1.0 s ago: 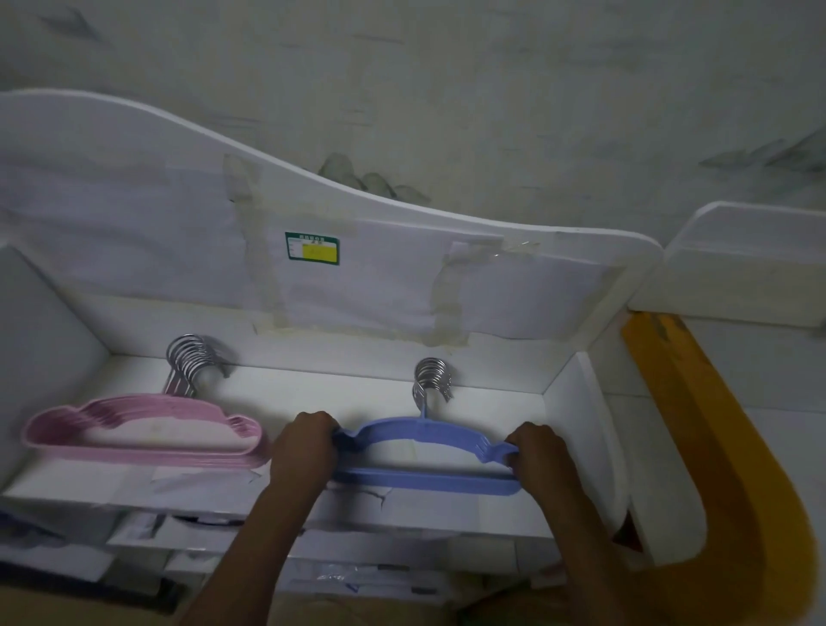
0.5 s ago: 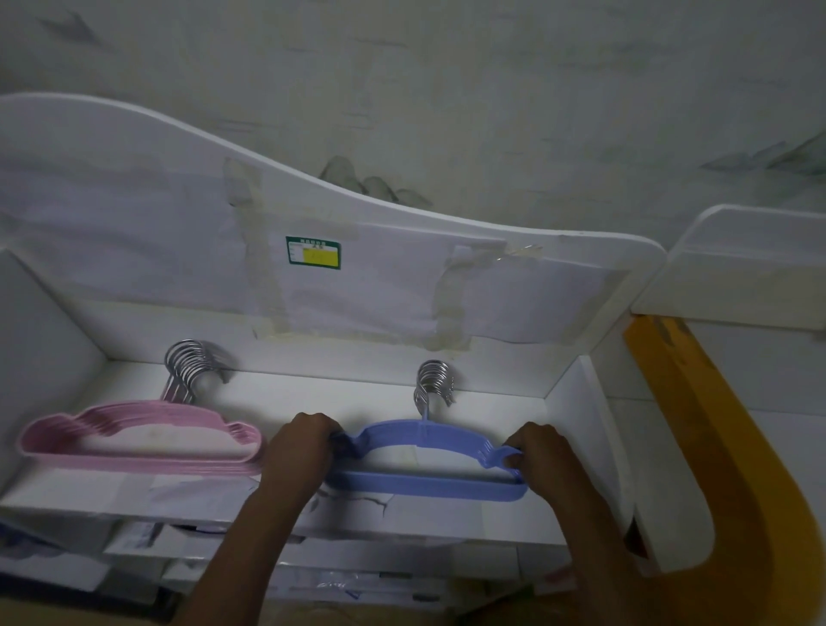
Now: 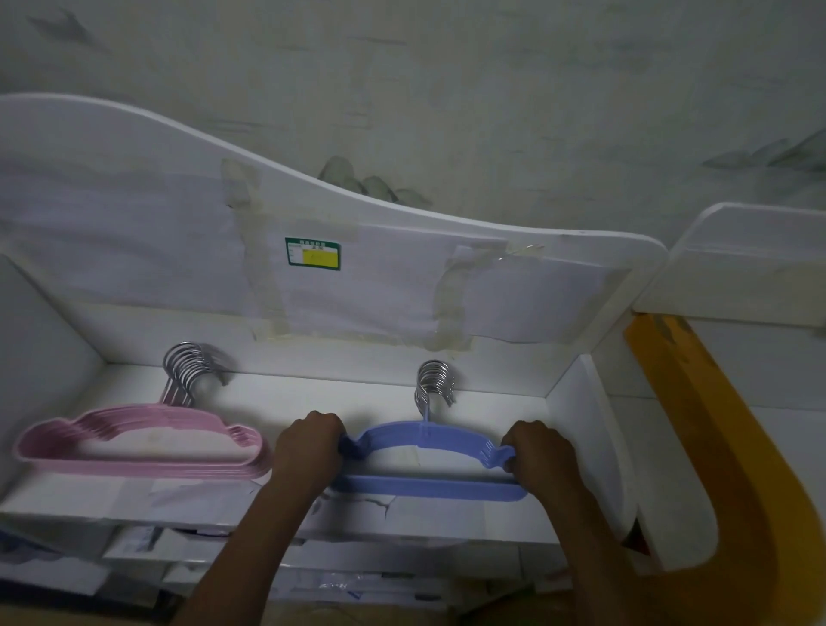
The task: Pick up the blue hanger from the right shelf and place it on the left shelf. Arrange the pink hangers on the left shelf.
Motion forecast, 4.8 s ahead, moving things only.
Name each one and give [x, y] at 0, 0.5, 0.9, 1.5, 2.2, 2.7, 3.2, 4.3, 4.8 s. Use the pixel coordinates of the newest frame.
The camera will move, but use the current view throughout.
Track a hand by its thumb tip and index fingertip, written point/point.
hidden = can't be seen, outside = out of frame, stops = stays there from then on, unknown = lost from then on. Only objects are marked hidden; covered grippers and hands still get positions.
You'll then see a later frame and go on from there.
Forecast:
stack of pink hangers: [148, 423] [148, 423] [148, 423] [148, 423] [148, 423] [148, 423] [148, 423] [164, 423] [169, 425]
left hand: [331, 443]/[339, 436] [336, 439]/[346, 431] [339, 443]/[344, 441] [339, 448]/[345, 439] [283, 523]/[271, 473] [108, 532]/[104, 479] outside [69, 430]/[90, 429] [73, 427]/[86, 425]
right hand: [511, 460]/[514, 467] [500, 463]/[503, 456] [499, 459]/[501, 457] [504, 462]/[508, 466] [454, 488]/[471, 440] [307, 483]/[327, 439] [196, 474]/[228, 434] [262, 435]/[250, 439] [256, 436]/[257, 441]

